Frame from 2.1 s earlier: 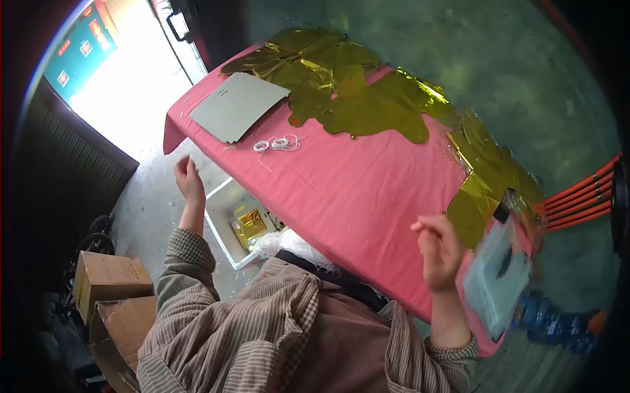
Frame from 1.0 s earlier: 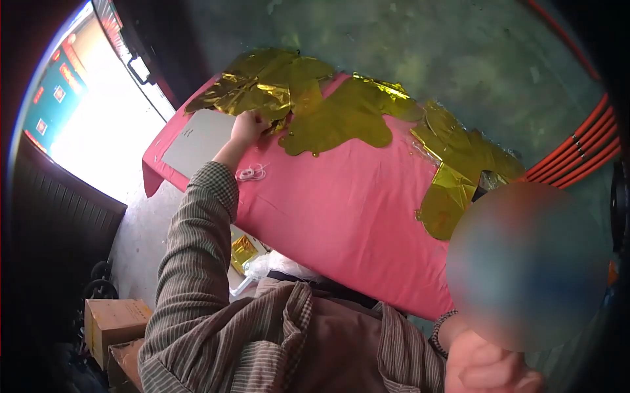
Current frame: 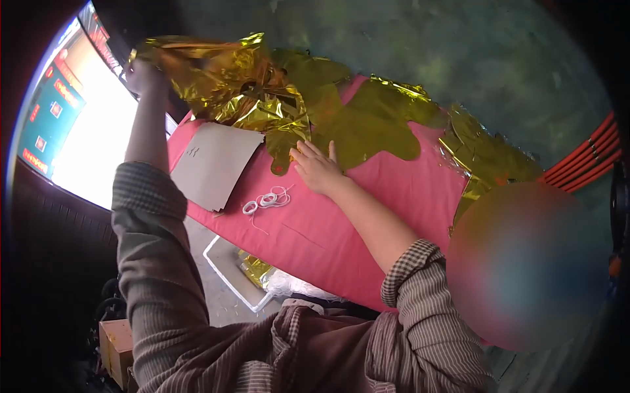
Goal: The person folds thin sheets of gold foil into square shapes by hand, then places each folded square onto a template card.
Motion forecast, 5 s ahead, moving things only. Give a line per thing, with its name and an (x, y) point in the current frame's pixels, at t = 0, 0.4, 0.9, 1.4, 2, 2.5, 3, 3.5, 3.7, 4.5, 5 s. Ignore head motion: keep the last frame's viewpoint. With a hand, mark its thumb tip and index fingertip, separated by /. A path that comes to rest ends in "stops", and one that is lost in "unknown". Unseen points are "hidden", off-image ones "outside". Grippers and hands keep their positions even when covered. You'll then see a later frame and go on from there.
gold foil letter A balloon: (236, 84) (280, 98) (293, 111) (342, 131) (414, 191) (415, 209) (409, 254) (383, 236) (386, 232) stops
broad gold foil letter balloon: (372, 124) (372, 124) (372, 124) (372, 124) (372, 124) (372, 124) (372, 124) (381, 124) (381, 122) (391, 129) (394, 124)
left hand: (137, 55)/(139, 52) (273, 80)/(275, 69) (293, 177)/(294, 169) (289, 129)/(286, 123) (264, 65)/(263, 78) (353, 183)/(348, 150) (302, 233)/(314, 233) (345, 172)/(345, 163) (348, 164)/(347, 156) (369, 135)/(359, 120) (386, 168)/(384, 161)

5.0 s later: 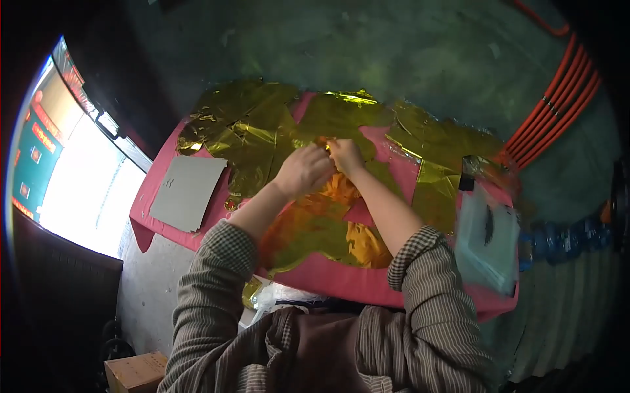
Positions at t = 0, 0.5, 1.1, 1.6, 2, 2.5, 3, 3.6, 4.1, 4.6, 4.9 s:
broad gold foil letter balloon: (333, 130) (359, 85) (398, 133) (372, 220) (351, 231) (348, 233) (342, 224) (346, 223) (347, 215) (330, 224) (330, 224)
left hand: (331, 168)/(327, 163) (327, 152)/(324, 136) (329, 140)/(325, 117) (317, 211)/(322, 191) unknown
right hand: (326, 142)/(329, 148) (426, 61)/(416, 65) (426, 177)/(427, 199) (390, 277)/(373, 255) (390, 225)/(381, 210) (355, 211)/(353, 187) (354, 201)/(354, 178) unknown

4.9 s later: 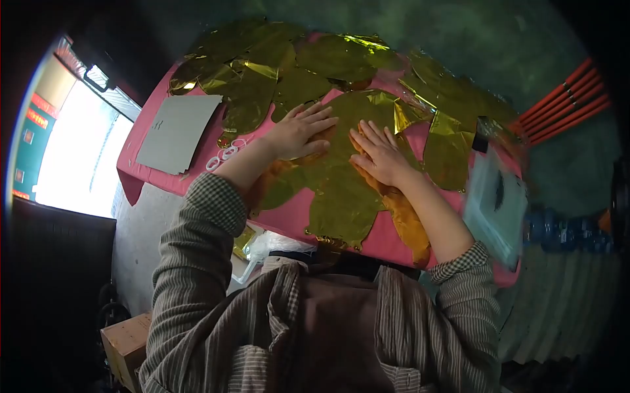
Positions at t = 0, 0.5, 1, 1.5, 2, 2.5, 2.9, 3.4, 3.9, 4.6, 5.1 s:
broad gold foil letter balloon: (341, 162) (341, 162) (341, 162) (341, 162) (341, 162) (341, 162) (341, 162) (341, 162) (358, 157) (361, 148) (394, 156)
left hand: (326, 144)/(335, 118) (314, 155)/(322, 128) (314, 161)/(321, 131) (313, 162)/(321, 132) (313, 156)/(319, 134) (313, 160)/(318, 133) (313, 160)/(319, 133) (333, 143)/(341, 130) stops

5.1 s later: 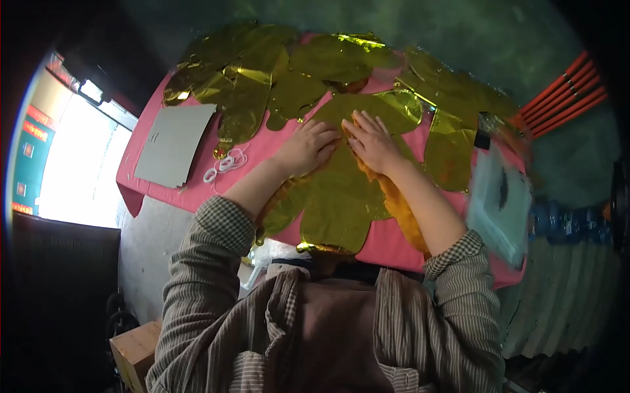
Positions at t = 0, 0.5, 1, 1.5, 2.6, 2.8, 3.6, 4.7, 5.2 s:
narrow gold foil letter balloon: (453, 131) (453, 131) (453, 131) (450, 139) (451, 132) (451, 132) (452, 125) (603, 125) (522, 91)
left hand: (330, 148)/(337, 136) (318, 166)/(325, 156) (316, 179)/(324, 164) (361, 173)/(368, 155) (442, 162)/(434, 159) (440, 165)/(435, 162) (454, 160)/(455, 155) (447, 169)/(451, 149) (454, 98)/(456, 125)
right hand: (350, 141)/(344, 121) (349, 140)/(345, 120) (389, 112)/(384, 100) (453, 192)/(454, 184) (454, 188)/(457, 189) (456, 185)/(457, 187) (459, 162)/(461, 152) unknown

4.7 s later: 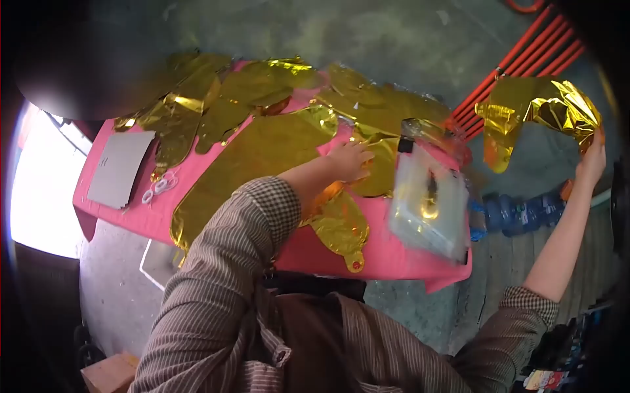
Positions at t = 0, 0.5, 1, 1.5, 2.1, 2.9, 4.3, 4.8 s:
narrow gold foil letter balloon: (541, 103) (396, 90) (274, 121) (310, 112) (311, 170) (292, 187) (399, 130) (322, 139)
left hand: (367, 176)/(372, 156) (325, 98)/(342, 125) (252, 55)/(275, 22) (252, 32)/(294, 10) (273, 207)/(288, 183) (320, 276)/(352, 255) (306, 141)/(275, 68) (294, 129)/(301, 90)
right hand: (597, 128)/(595, 123) (475, 69)/(458, 44) (301, 241)/(272, 197) (381, 103)/(298, 100) (407, 98)/(343, 90) (339, 164)/(315, 145) (466, 123)/(459, 95) (420, 161)/(406, 111)

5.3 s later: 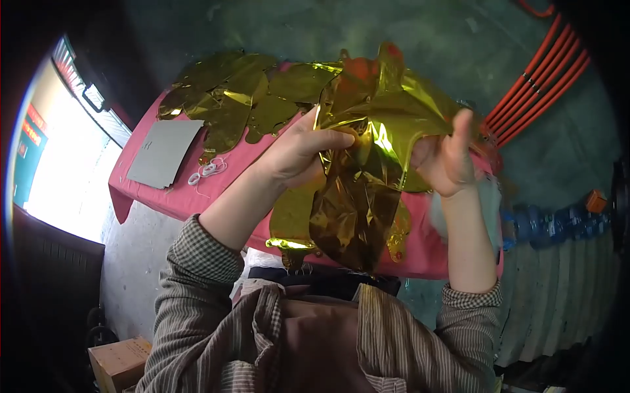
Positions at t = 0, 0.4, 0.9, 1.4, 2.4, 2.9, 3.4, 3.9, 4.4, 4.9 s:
narrow gold foil letter balloon: (374, 142) (370, 154) (333, 157) (328, 156) (324, 165) (323, 162) (327, 155) (321, 160) stops
left hand: (347, 137)/(359, 110) (351, 205)/(359, 192) (298, 205)/(285, 165) (295, 213)/(289, 177) (274, 194)/(277, 188) (296, 195)/(298, 179) stops
right hand: (462, 104)/(407, 98) (411, 108)/(406, 110) (352, 122)/(354, 129) (346, 127)/(346, 129) (343, 125)/(344, 132) (344, 124)/(344, 132) (393, 120)/(400, 120) (452, 255)/(436, 277) (440, 286)/(446, 278) (332, 211)/(332, 183)

